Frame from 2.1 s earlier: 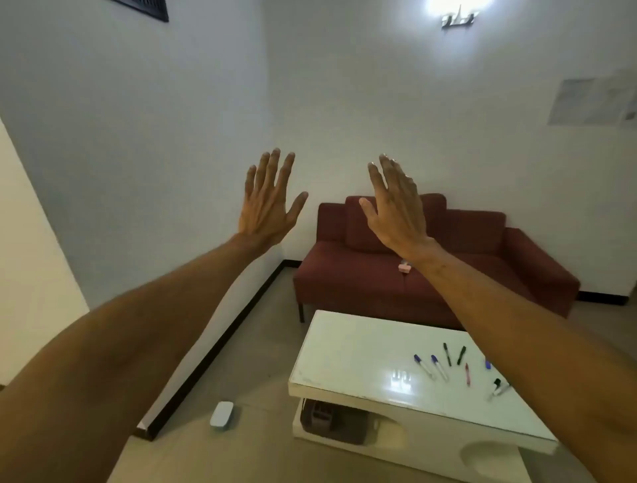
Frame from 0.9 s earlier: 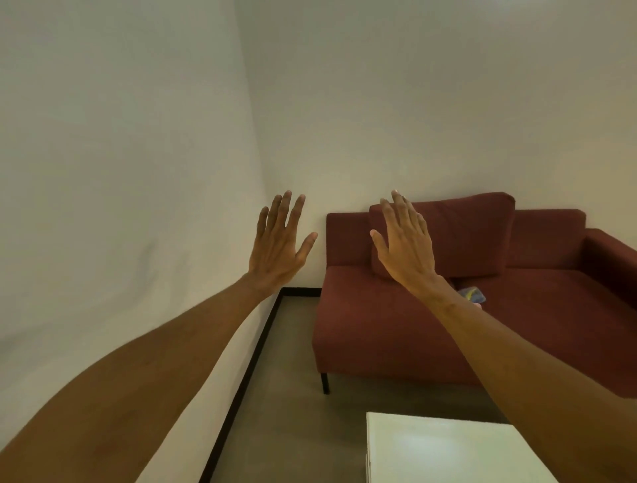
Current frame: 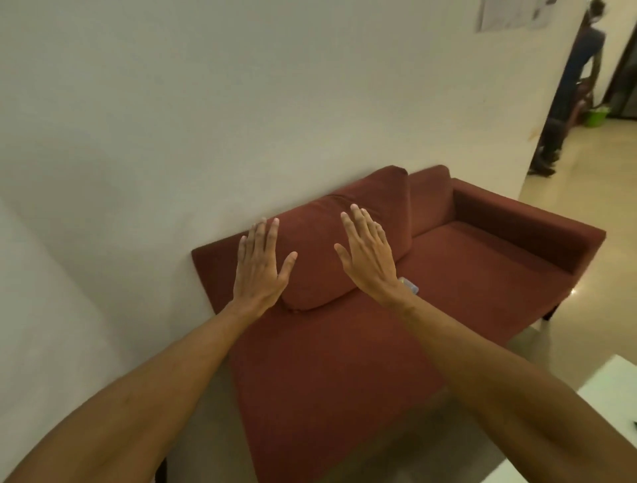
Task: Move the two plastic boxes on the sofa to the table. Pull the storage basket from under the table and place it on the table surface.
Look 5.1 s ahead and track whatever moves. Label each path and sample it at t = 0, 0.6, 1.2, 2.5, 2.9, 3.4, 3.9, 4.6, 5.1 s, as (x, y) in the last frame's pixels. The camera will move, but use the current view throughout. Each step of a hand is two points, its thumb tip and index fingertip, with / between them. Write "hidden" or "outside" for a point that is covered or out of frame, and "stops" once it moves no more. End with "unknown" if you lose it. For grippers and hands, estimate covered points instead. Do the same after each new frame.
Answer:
square box with blue-grey lid: (409, 286) (409, 286) (409, 286) (480, 331) (555, 416) (571, 454) (563, 463) stops
small pink box: (415, 304) (415, 304) (415, 304) (511, 362) (598, 470) outside outside stops
left hand: (293, 253)/(273, 220) (361, 248)/(352, 230) (403, 275)/(394, 266) (490, 342)/(477, 318) (551, 428)/(553, 397) (563, 468)/(574, 438) (545, 464)/(561, 434) outside outside
right hand: (338, 244)/(347, 215) (405, 248)/(416, 232) (426, 282)/(437, 279) (515, 361)/(528, 364) (600, 473)/(614, 482) outside outside outside outside

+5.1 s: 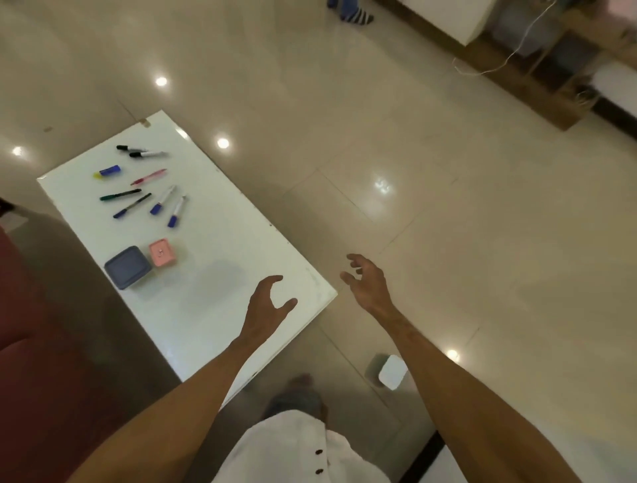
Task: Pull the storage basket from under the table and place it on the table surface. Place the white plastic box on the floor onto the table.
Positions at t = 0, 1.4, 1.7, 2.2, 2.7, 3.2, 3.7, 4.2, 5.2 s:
grey storage basket: hidden (316, 193) (316, 193) (316, 193) (313, 229) (341, 189) (344, 169) (271, 234) (243, 269)
pink compartment pen holder: hidden hidden (306, 265) (306, 265) (306, 277) (342, 233) (338, 221) (272, 268) (253, 281)
left hand: (296, 301)/(283, 279) (340, 183)/(326, 200) (336, 214)/(334, 229) (318, 279)/(319, 289) (322, 298)/(316, 302) (367, 252)/(360, 253) (367, 246)/(358, 248) (301, 292)/(291, 298) (391, 348)/(388, 357)
right hand: (341, 275)/(347, 259) (317, 149)/(303, 151) (305, 181)/(298, 185) (279, 238)/(268, 238) (272, 251)/(269, 255) (307, 203)/(302, 210) (299, 182)/(290, 188) (237, 221)/(229, 228) (358, 322)/(353, 332)

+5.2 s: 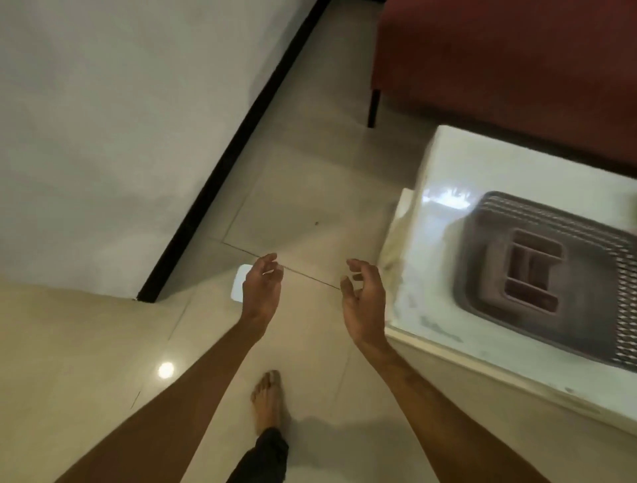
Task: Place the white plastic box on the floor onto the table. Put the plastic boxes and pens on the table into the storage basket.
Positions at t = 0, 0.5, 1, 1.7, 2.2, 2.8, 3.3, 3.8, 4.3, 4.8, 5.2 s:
square box with blue-grey lid: outside outside outside outside outside outside outside outside (613, 260) (598, 266) (601, 269)
teal box with white lid: (241, 283) (241, 283) (248, 277) (572, 257) outside outside stops
left hand: (279, 269)/(278, 258) (227, 280)/(223, 275) (233, 280)/(234, 271) (549, 254)/(540, 233) outside outside outside outside (605, 255)/(596, 235) (595, 267)/(591, 242) outside
right hand: (346, 280)/(347, 262) (248, 282)/(261, 274) (256, 280)/(259, 270) (625, 266)/(612, 239) outside outside outside outside outside outside outside

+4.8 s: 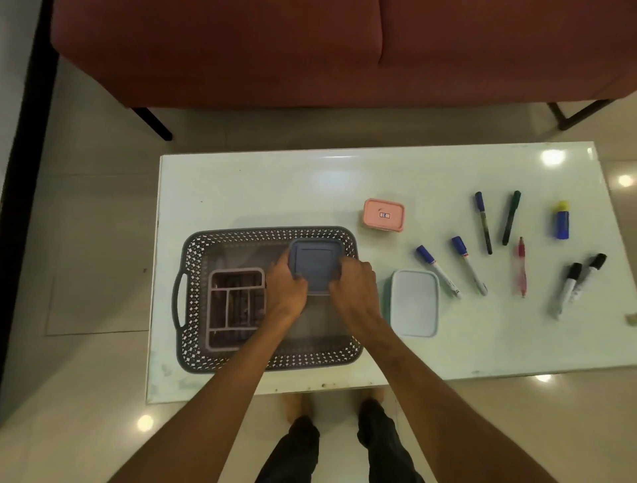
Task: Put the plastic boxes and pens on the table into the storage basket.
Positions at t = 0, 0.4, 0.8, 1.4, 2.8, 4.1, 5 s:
small pink box: (383, 215) (383, 215) (383, 215) (383, 215) (384, 215) (223, 255) (223, 255)
pink compartment pen holder: (236, 309) (236, 309) (236, 309) (236, 309) (236, 309) (236, 309) (208, 318)
teal box with white lid: (414, 303) (414, 303) (413, 300) (311, 332) (311, 326) stops
left hand: (296, 278)/(297, 249) (374, 311)/(372, 288) (407, 321)/(391, 299) (329, 367)/(321, 361) (371, 201)/(359, 189) (191, 261)/(206, 254) (154, 312)/(163, 297)
right hand: (341, 280)/(338, 276) (428, 293)/(440, 278) (432, 318)/(437, 306) (343, 321)/(326, 303) (398, 212)/(408, 200) (253, 249)/(242, 245) (217, 304)/(225, 285)

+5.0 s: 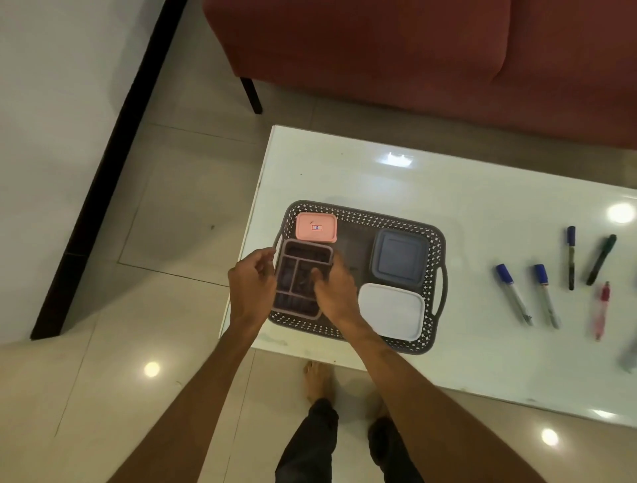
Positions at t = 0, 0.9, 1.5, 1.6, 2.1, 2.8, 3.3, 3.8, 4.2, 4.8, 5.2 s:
white marker with blue cap: (515, 294) (515, 294) (511, 275) (515, 270) (321, 233) (283, 246) stops
white marker with blue cap: (546, 296) (546, 296) (547, 281) (551, 272) (392, 231) (324, 243) (305, 248) stops
white marker with black cap: outside outside outside outside outside outside outside outside outside outside (580, 291)
white marker with black cap: outside outside outside outside outside outside outside outside outside outside (635, 305)
left hand: (267, 260)/(273, 249) (526, 289)/(517, 289) (526, 279)/(507, 272) (529, 275)/(517, 268) (333, 238)/(318, 223) (293, 248)/(285, 240) (339, 251)/(315, 225) (608, 317)/(602, 296) outside outside/(636, 332) (583, 319)/(587, 291)
right hand: (314, 268)/(321, 254) (565, 304)/(569, 296) (541, 290)/(550, 285) (543, 280)/(554, 278) (386, 246)/(388, 229) (323, 255)/(325, 241) (375, 255)/(386, 233) (622, 312)/(634, 299) outside outside (626, 303)/outside

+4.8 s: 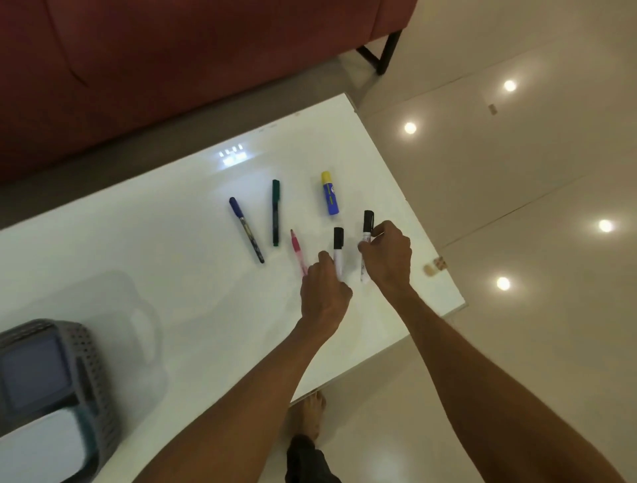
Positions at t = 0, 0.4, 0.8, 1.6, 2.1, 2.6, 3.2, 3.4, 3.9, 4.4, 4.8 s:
white marker with black cap: (338, 253) (177, 306) outside outside outside outside hidden hidden hidden hidden hidden
white marker with black cap: (366, 239) (209, 297) outside outside outside outside hidden hidden hidden hidden hidden
left hand: (345, 281)/(331, 265) (194, 335)/(170, 308) outside outside outside outside (257, 290)/(242, 269) (265, 258)/(256, 248) (248, 220)/(240, 216) (247, 218)/(232, 221) (235, 228)/(228, 230)
right hand: (366, 243)/(373, 241) (208, 296)/(216, 287) outside outside outside (41, 432)/(49, 394) (301, 289)/(308, 268) (309, 265)/(316, 249) (293, 255)/(304, 245) (280, 225)/(290, 218) (262, 216)/(269, 211)

